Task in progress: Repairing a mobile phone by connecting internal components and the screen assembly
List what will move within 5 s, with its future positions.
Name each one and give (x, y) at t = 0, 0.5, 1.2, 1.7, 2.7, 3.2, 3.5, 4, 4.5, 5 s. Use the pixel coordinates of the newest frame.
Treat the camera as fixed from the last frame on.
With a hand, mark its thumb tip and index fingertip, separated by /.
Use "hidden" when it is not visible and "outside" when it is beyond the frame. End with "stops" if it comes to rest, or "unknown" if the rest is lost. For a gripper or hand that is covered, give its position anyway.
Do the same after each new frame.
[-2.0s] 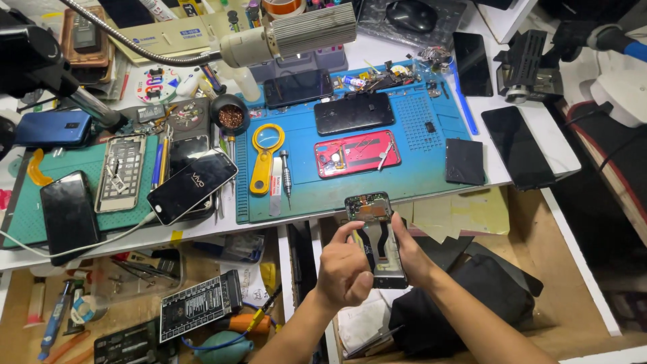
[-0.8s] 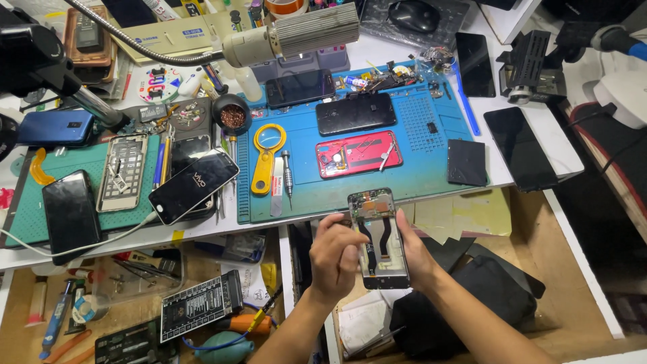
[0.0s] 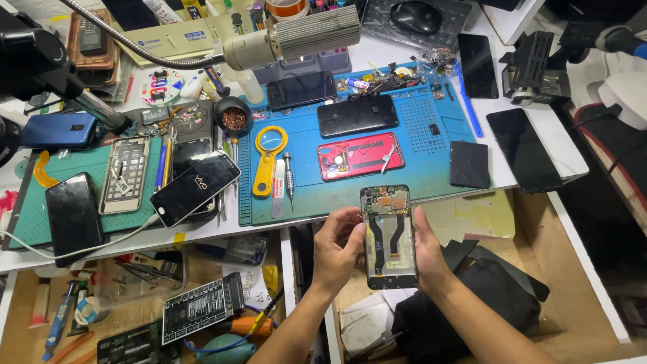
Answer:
opened phone with exposed circuit board: (389, 238) (409, 222) (409, 206) (389, 208) (370, 238) stops
silver precision screwdriver: (289, 180) (289, 180) (289, 180) (289, 180) (289, 180) (289, 180) (293, 172) (299, 158) (327, 185) (333, 187)
left hand: (361, 226)/(357, 211) (362, 226)/(364, 212) (359, 223)/(369, 223) (335, 213)/(344, 213) (313, 206)/(315, 188) (292, 201)/(288, 183) (301, 179)/(286, 157) (311, 167)/(305, 127) (332, 193)/(332, 165) (335, 187)/(339, 174)
right hand: (417, 209)/(374, 214) (460, 199)/(385, 199) (482, 204)/(404, 182) (476, 205)/(397, 196) (389, 219)/(351, 225) (385, 221)/(345, 231) (385, 224)/(346, 232) (385, 223)/(347, 232) (385, 221)/(347, 231) (385, 217)/(352, 233)

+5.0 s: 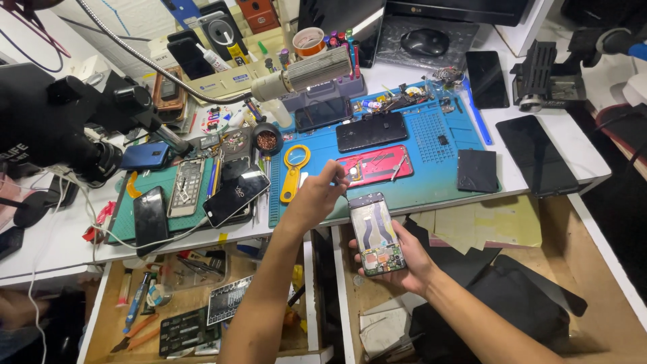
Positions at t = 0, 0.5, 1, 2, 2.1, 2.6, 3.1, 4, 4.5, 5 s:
silver precision screwdriver: (342, 190) hidden hidden (323, 186) (324, 185) (330, 187) (329, 187) (325, 186) (282, 223) (271, 215)
left hand: (343, 190)/(345, 179) (354, 187)/(343, 179) (359, 179)/(338, 178) (342, 178)/(322, 174) (341, 183)/(323, 177) (334, 191)/(335, 179) (358, 184)/(340, 178) (332, 185)/(324, 166) (290, 220)/(270, 209) (277, 210)/(269, 198)
right hand: (387, 216)/(361, 232) (390, 218)/(361, 234) (377, 228)/(372, 214) (387, 235)/(370, 203) (387, 236)/(371, 197) (381, 226)/(363, 211) (377, 227)/(358, 209) (380, 225)/(360, 212) stops

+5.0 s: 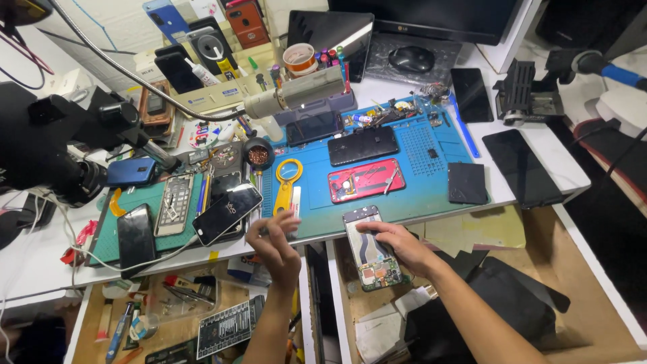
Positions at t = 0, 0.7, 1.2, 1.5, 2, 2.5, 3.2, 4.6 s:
silver precision screwdriver: (269, 232) (324, 208) (327, 212) (327, 211) (333, 210) hidden hidden (335, 208)
left hand: (274, 226)/(266, 214) (332, 211)/(320, 190) (334, 213)/(324, 194) (335, 212)/(324, 194) (336, 216)/(342, 206) (355, 193)/(333, 197) (358, 204)/(339, 198) (339, 214)/(339, 193)

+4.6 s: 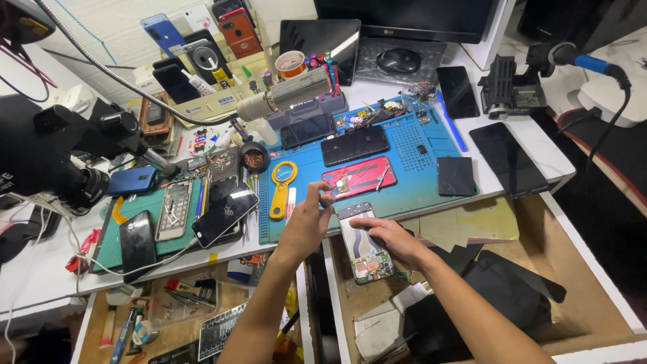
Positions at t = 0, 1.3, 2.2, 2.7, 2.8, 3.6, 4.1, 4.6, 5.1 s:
silver precision screwdriver: (326, 204) (324, 209) (335, 200) hidden hidden hidden hidden hidden (343, 203)
left hand: (329, 210)/(329, 189) (333, 211)/(324, 190) (338, 205)/(339, 180) (339, 198)/(334, 186) (340, 198)/(332, 186) (355, 190)/(336, 192) (357, 198)/(339, 194) (357, 201)/(342, 191) (358, 208)/(344, 195)
right hand: (371, 234)/(350, 222) (359, 227)/(359, 238) stops

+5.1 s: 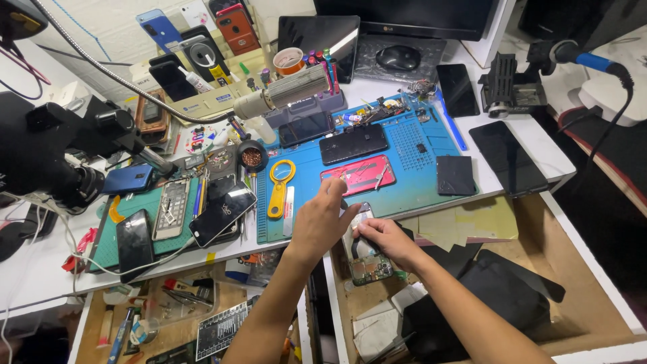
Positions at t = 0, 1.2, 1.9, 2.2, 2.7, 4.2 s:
left hand: (358, 208)/(343, 195) (351, 209)/(366, 196) (367, 195)/(365, 181) (355, 196)/(348, 190) (369, 194)/(350, 191) (371, 207)/(358, 188)

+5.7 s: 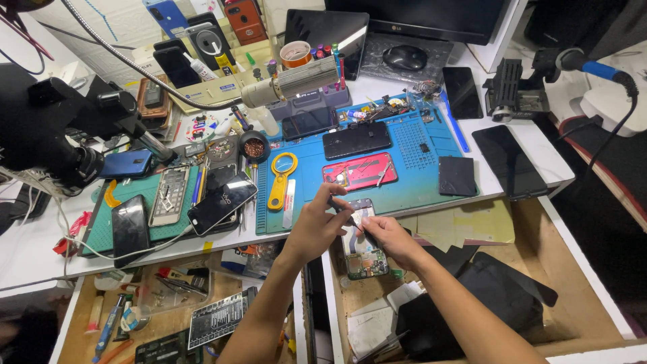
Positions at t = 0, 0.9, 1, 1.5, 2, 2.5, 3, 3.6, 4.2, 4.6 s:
silver precision screwdriver: (344, 212) (334, 195) (334, 195) hidden hidden hidden (345, 210) (338, 189) (359, 195) (365, 197)
left hand: (347, 213)/(345, 195) (340, 197)/(339, 180) (340, 197)/(340, 180) (360, 184)/(344, 181) (363, 185)/(344, 180) (345, 195)/(350, 179) (349, 213)/(350, 195) (343, 192)/(340, 166) (358, 189)/(361, 167) (368, 190)/(373, 183)

